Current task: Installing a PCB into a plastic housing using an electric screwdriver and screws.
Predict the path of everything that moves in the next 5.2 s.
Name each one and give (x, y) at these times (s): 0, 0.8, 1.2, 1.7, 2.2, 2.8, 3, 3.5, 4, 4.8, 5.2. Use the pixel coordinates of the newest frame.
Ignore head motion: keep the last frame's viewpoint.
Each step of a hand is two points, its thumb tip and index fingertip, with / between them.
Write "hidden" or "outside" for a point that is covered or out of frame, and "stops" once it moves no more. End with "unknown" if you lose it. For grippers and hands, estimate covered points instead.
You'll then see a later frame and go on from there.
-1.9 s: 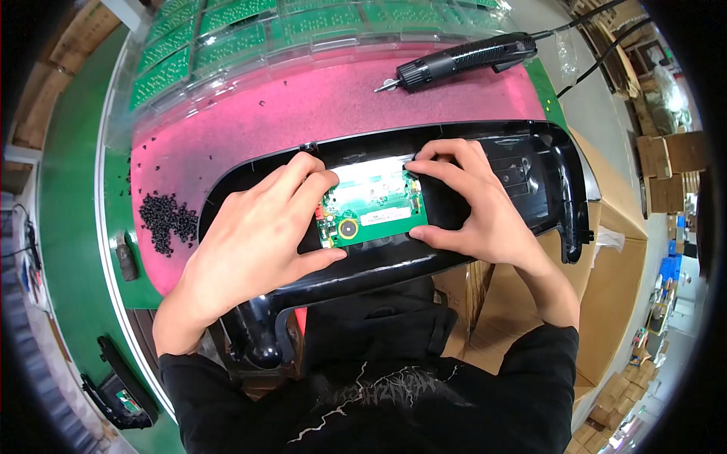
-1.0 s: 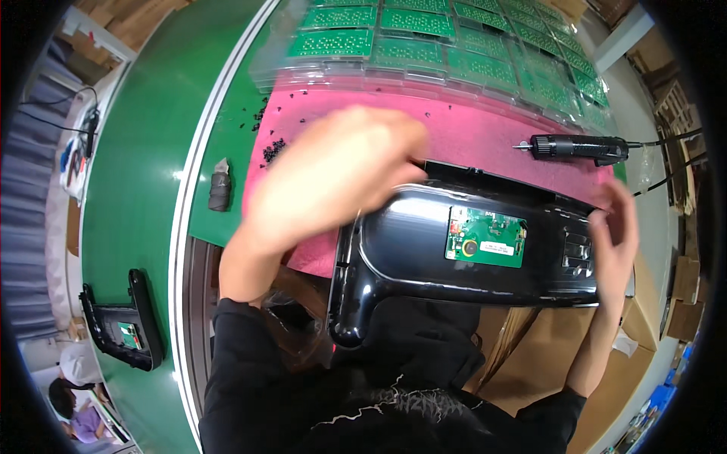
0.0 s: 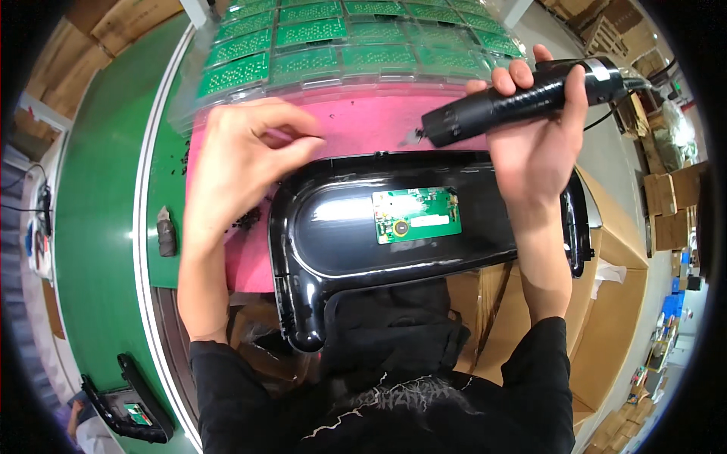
black electric screwdriver: (520, 100) (549, 210) (549, 209) (560, 171) (546, 159) (540, 199) (525, 216) (509, 213) (516, 175) (491, 136) (477, 110)
pinch of small black screws: hidden (408, 206) (416, 206) (455, 193) (446, 189) (433, 204) (414, 213) (395, 211) (384, 201) (365, 200) (375, 205)
left hand: (309, 141)/(312, 129) (391, 216)/(394, 201) (400, 215)/(402, 196) (385, 204)/(385, 194) (375, 228)/(375, 218) (395, 229)/(398, 214) (394, 224)/(397, 207) (383, 218)/(389, 204) (373, 196)/(373, 185) (369, 183)/(365, 178) (371, 187)/(369, 180)
right hand: (583, 76)/(536, 48) (674, 244)/(631, 153) (670, 236)/(623, 145) (611, 161)/(555, 120) (557, 145)/(515, 123) (634, 235)/(582, 151) (651, 295)/(607, 173) (611, 293)/(538, 176) (555, 191)/(472, 119) (453, 146)/(420, 120) (411, 133)/(386, 111)

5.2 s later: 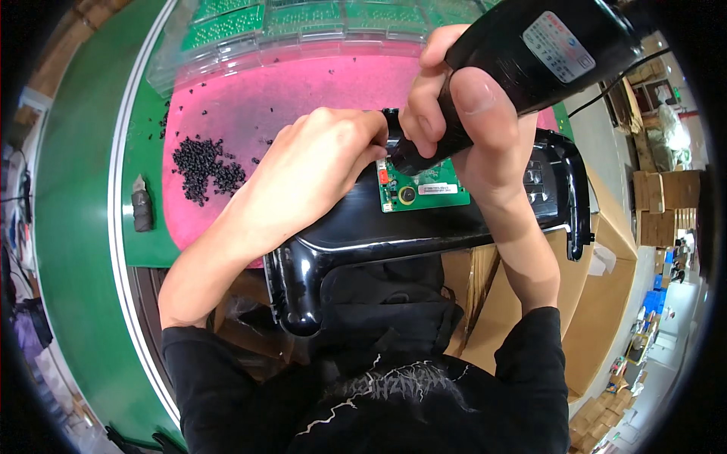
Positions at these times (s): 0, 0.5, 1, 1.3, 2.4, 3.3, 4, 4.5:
black plastic housing: (415, 216) (415, 216) (415, 216) (415, 216) (415, 216) (415, 216) (415, 216) (430, 200)
black electric screwdriver: (511, 74) (565, 199) (550, 201) (557, 208) (552, 198) (586, 182) (577, 150) (523, 82)
pinch of small black screws: (400, 164) (412, 173) (399, 202) hidden hidden hidden hidden hidden
left hand: (378, 149)/(376, 141) (399, 184)/(401, 164) (388, 192)/(389, 170) (384, 199)/(387, 178) (380, 187)/(383, 165) (389, 144)/(368, 108) (365, 103)/(363, 86) (354, 140)/(334, 128)
right hand: (464, 76)/(417, 57) (657, 326)/(645, 173) (633, 249)/(542, 130) (642, 306)/(593, 175) (626, 283)/(541, 133) (637, 199)/(576, 137) (590, 168)/(533, 113) (591, 108)/(578, 95)

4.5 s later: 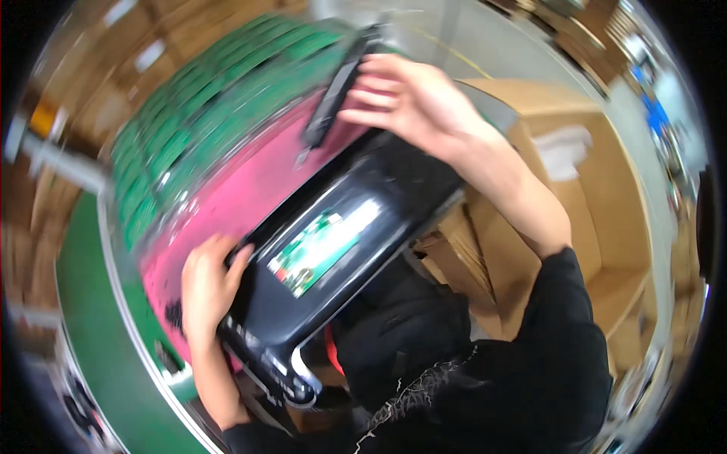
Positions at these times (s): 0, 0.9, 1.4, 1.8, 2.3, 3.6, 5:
black plastic housing: (341, 244) (179, 400) (139, 438) outside hidden hidden hidden
green circuit board: (315, 252) hidden hidden outside hidden hidden hidden
black electric screwdriver: (338, 89) (329, 100) stops
tape-wrapped cutter blade: (166, 358) (166, 358) (166, 358) (166, 358) (144, 376) (496, 277) (536, 231)
white foam sheet: (562, 151) (547, 174) (555, 161) (554, 213) (630, 224) (541, 418) (541, 418)
open cardboard box: (574, 204) (574, 204) (574, 204) (574, 204) (595, 173) (594, 200) (594, 200)
left hand: (247, 251)/(232, 252) (126, 418)/(131, 418) outside/(135, 443) (169, 391)/(150, 388) (144, 366)/(133, 362) (490, 279)/(492, 274) (465, 292)/(477, 250)
right hand: (374, 63)/(364, 61) (482, 175)/(499, 163) (572, 179)/(565, 174) (528, 260)/(526, 248) (602, 242)/(613, 234) (495, 278)/(484, 273) (535, 231)/(540, 232)

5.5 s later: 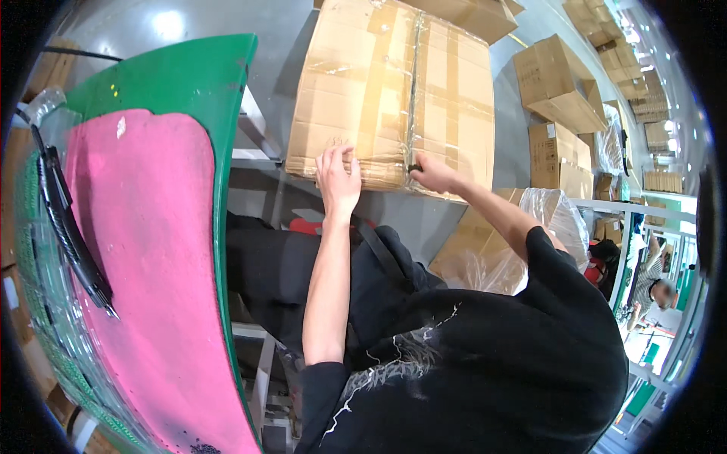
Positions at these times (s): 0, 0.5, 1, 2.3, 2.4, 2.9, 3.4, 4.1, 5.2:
tape-wrapped cutter blade: (415, 169) (417, 189) (406, 193) (485, 167) (500, 160) (430, 187) (424, 183) (417, 187) (436, 37)
taped cardboard box: (394, 96) (394, 96) (397, 107) (393, 103) (394, 103) (394, 111) (396, 112) (394, 112) (386, 113)
left hand: (356, 160)/(349, 147) (365, 175)/(370, 175) (363, 175)/(366, 170) (359, 173)/(353, 151) (362, 174)/(356, 152) (370, 174)/(365, 157) (374, 174)/(369, 155) (374, 176)/(367, 154) (394, 179)/(403, 186)
right hand: (412, 172)/(419, 172) (414, 197)/(421, 197) (398, 191)/(402, 203) (476, 165)/(467, 173) (490, 157)/(485, 149) (423, 187)/(427, 187) (412, 182)/(415, 192) (415, 176)/(415, 188) (430, 32)/(435, 36)

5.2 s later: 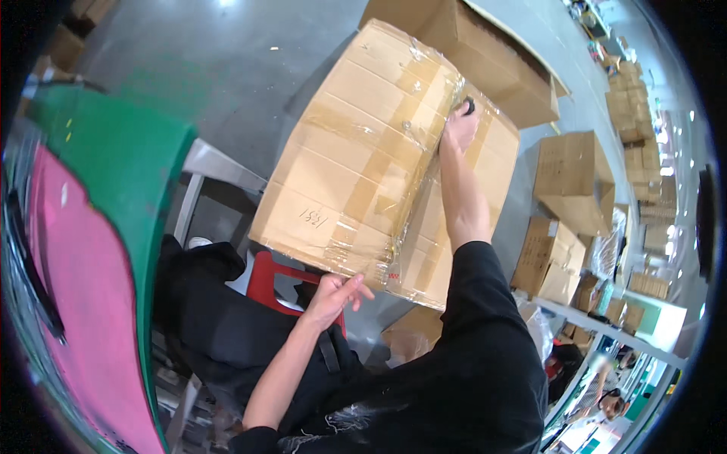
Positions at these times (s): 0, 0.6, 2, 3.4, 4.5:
tape-wrapped cutter blade: (469, 107) (474, 98) (461, 195) (496, 110) (428, 168)
taped cardboard box: (386, 176) (392, 168) (414, 171) (399, 175) (391, 185)
left hand: (359, 274)/(369, 279) (360, 273)/(364, 282) (301, 280)/(296, 246) (405, 276)/(395, 286) (434, 289)/(421, 291)
right hand: (465, 100)/(470, 105) (477, 97)/(480, 98) (453, 207)/(465, 205) (491, 109)/(501, 108) (433, 172)/(440, 163)

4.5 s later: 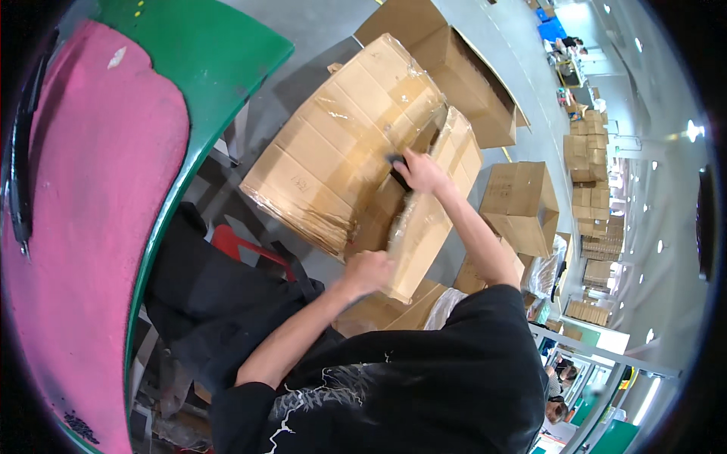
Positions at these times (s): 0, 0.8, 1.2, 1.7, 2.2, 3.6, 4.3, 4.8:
tape-wrapped cutter blade: (396, 161) (440, 251) (435, 256) (440, 266) hidden (423, 296) (482, 259) (423, 191)
taped cardboard box: (363, 170) (364, 174) (368, 166) (377, 166) (391, 155) (355, 187) (363, 202) (339, 190)
left hand: (394, 265)/(380, 268) (350, 242)/(357, 238) (242, 158)/(236, 162) (310, 183)/(299, 187) (335, 221)/(364, 239) (261, 178)/(268, 206) (291, 147)/(295, 127) (222, 179)/(210, 171)
right hand: (400, 165)/(406, 159) (432, 243)/(436, 256) (433, 246)/(432, 257) (439, 255)/(435, 261) (441, 255)/(436, 265) (414, 294)/(421, 298) (474, 254)/(477, 253) (423, 184)/(408, 186)

